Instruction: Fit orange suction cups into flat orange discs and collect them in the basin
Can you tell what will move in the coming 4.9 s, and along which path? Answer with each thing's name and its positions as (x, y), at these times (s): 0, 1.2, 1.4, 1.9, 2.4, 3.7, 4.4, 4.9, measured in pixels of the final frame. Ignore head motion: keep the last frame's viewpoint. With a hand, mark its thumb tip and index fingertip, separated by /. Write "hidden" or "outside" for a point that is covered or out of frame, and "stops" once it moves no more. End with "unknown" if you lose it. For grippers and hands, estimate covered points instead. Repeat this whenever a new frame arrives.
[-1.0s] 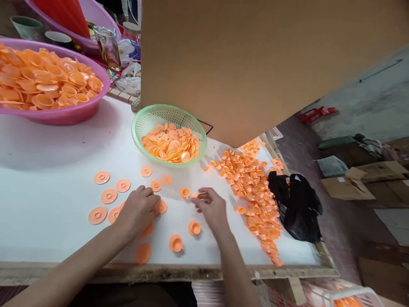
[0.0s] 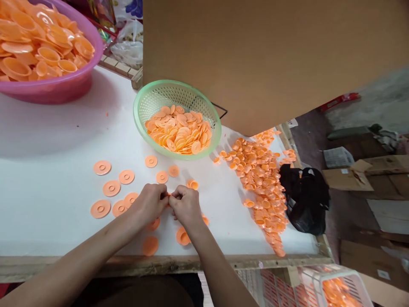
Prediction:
flat orange disc: (168, 199) (166, 199) (169, 212) (178, 225) stops
flat orange disc: (162, 177) (162, 177) (162, 177) (174, 178) (175, 176) (163, 184) hidden hidden
orange suction cup: (169, 199) (167, 200) (170, 211) (178, 225) stops
orange suction cup: (173, 171) (173, 171) (173, 171) (189, 172) (179, 177) (175, 180) hidden hidden
left hand: (164, 200)/(165, 206) (161, 201)/(160, 206) (167, 208)/(165, 217) (173, 177)/(174, 178) (172, 176)/(175, 178) (157, 188)/(160, 189) (157, 185)/(159, 187) (158, 185)/(153, 191)
right hand: (172, 203)/(173, 204) (166, 204)/(167, 208) (196, 183)/(195, 186) (191, 171)/(191, 170) (180, 176)/(180, 177) (177, 180)/(175, 178) (167, 186)/(165, 189) (165, 185)/(164, 192)

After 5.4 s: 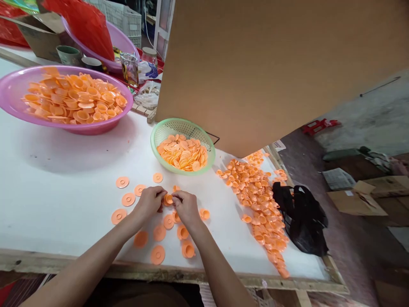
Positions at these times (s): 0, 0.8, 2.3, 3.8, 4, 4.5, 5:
flat orange disc: (169, 222) (169, 222) (169, 222) (169, 222) (158, 236) stops
flat orange disc: (167, 200) (172, 209) hidden hidden hidden hidden hidden
flat orange disc: (158, 177) (159, 180) (169, 184) stops
orange suction cup: (169, 200) (172, 209) hidden hidden hidden hidden hidden
orange suction cup: hidden hidden hidden (221, 188) (196, 208) (161, 236) (162, 236)
left hand: (165, 194)/(166, 201) (158, 184)/(159, 184) (163, 223)/(169, 227) (163, 215)/(167, 216) (154, 233)/(158, 234) (156, 236)/(156, 243) (157, 233)/(152, 242)
right hand: (175, 199)/(169, 200) (178, 184)/(176, 184) unknown

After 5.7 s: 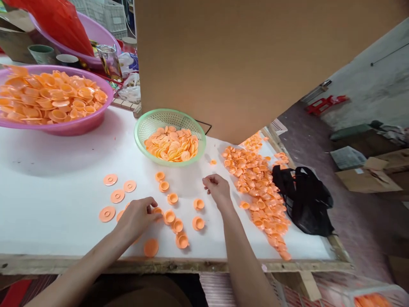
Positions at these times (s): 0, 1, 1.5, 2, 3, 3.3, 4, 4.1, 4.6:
flat orange disc: (151, 247) (151, 247) (151, 247) (151, 247) (152, 244) (152, 243) (160, 247) (163, 237) hidden
left hand: (157, 211)/(154, 211) (153, 216)/(159, 211) (153, 213)/(154, 215) (145, 224)/(148, 225) (150, 242)/(153, 246) (147, 246)/(151, 242) (160, 252)/(166, 243) (164, 239)/(167, 230) (184, 205)/(184, 206)
right hand: (204, 178)/(206, 179) (165, 207)/(160, 207) (163, 208)/(160, 213) (160, 231)/(160, 234) (157, 253)/(150, 262) (152, 253)/(153, 238) (164, 249)/(161, 245) (168, 240)/(165, 232) (219, 176)/(220, 178)

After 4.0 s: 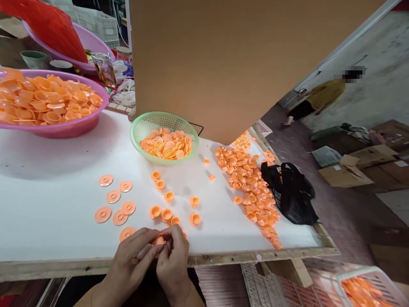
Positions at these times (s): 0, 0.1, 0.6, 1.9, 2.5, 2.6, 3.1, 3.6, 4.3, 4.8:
flat orange disc: (125, 186) (125, 186) (125, 186) (125, 186) (125, 186) (125, 186) (125, 186) (125, 186) (128, 188) (132, 197)
flat orange disc: (128, 207) (128, 207) (128, 207) (128, 207) (131, 206) (136, 206) (140, 204) hidden hidden hidden
flat orange disc: (159, 241) (162, 232) hidden hidden hidden hidden hidden hidden hidden hidden
orange suction cup: (212, 177) (212, 177) (214, 178) (133, 227) hidden hidden hidden hidden hidden hidden
orange suction cup: (237, 200) (237, 200) (237, 200) (237, 200) (226, 193) (204, 189) (144, 199) hidden hidden hidden
orange suction cup: (206, 160) (206, 160) (206, 160) (206, 160) (206, 160) (206, 160) (206, 160) (206, 160) (207, 163) (137, 192)
left hand: (160, 244)/(165, 235) (163, 232)/(165, 224) (181, 201)/(181, 202) (130, 229)/(124, 241) (125, 210)/(128, 210) (130, 209)/(132, 210) (131, 205)/(134, 213) (137, 196)/(140, 201) (129, 195)/(134, 190) (129, 197)/(133, 195)
right hand: (163, 243)/(161, 239) (167, 234)/(164, 226) (213, 174)/(214, 176) (131, 243)/(127, 247) (222, 192)/(225, 189) (199, 190)/(205, 187) (145, 201)/(140, 209) (138, 204)/(135, 210) (202, 160)/(204, 162) (135, 195)/(129, 201)

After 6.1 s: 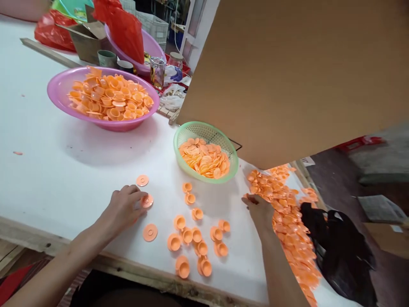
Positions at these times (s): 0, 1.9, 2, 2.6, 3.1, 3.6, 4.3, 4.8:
flat orange disc: (150, 232) (150, 229) (152, 229) (156, 228) (147, 230) (148, 226) (160, 236) (160, 236)
orange suction cup: hidden hidden hidden (259, 225) (147, 228) (144, 225) (161, 237) (161, 237)
orange suction cup: hidden hidden hidden (242, 257) (242, 257) (242, 257) (241, 253) (138, 214)
left hand: (143, 205)/(148, 198) (148, 231)/(153, 225) (148, 228)/(155, 221) (153, 226)/(154, 224) (153, 226)/(154, 224) (152, 219)/(157, 225) (134, 224)/(142, 209) (131, 217)/(135, 213)

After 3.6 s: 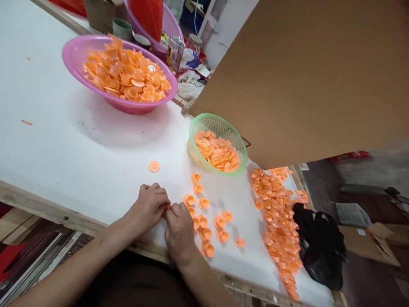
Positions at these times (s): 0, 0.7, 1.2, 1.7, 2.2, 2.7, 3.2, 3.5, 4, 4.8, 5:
flat orange disc: (154, 166) (154, 166) (154, 166) (154, 166) (154, 166) (154, 166) (154, 166) (157, 177) (157, 186) hidden hidden
flat orange disc: hidden (144, 201) (147, 196) (147, 196) (148, 190) (152, 202) (168, 230) stops
flat orange disc: (168, 207) (184, 218) (184, 218) (184, 218) (184, 218) (184, 218) (184, 218) (184, 218) hidden hidden hidden
orange suction cup: (169, 206) (187, 218) (187, 218) (187, 218) (187, 218) (187, 218) (187, 218) (187, 218) hidden hidden hidden
orange suction cup: (240, 242) (240, 238) (153, 195) (146, 196) (149, 190) (154, 201) (169, 231) stops
orange suction cup: hidden hidden hidden hidden hidden hidden (258, 205) (203, 188) (159, 184) hidden hidden
left hand: (165, 202)/(169, 208) (146, 204)/(154, 191) (143, 198)/(147, 195) (145, 196)/(146, 200) (142, 193)/(141, 198) (151, 194)/(148, 193) (161, 185)/(162, 181) (160, 177)/(159, 173) (158, 185)/(161, 182) (152, 188)/(157, 184) (151, 187)/(152, 184)
right hand: (170, 211)/(163, 217) (241, 237)/(238, 229) (155, 191)/(153, 192) (151, 192)/(149, 196) (150, 193)/(148, 197) (224, 198)/(220, 193) (258, 205)/(258, 202) (210, 191)/(206, 189) (163, 182)/(163, 185) (155, 180)/(153, 179) (151, 179)/(151, 175)

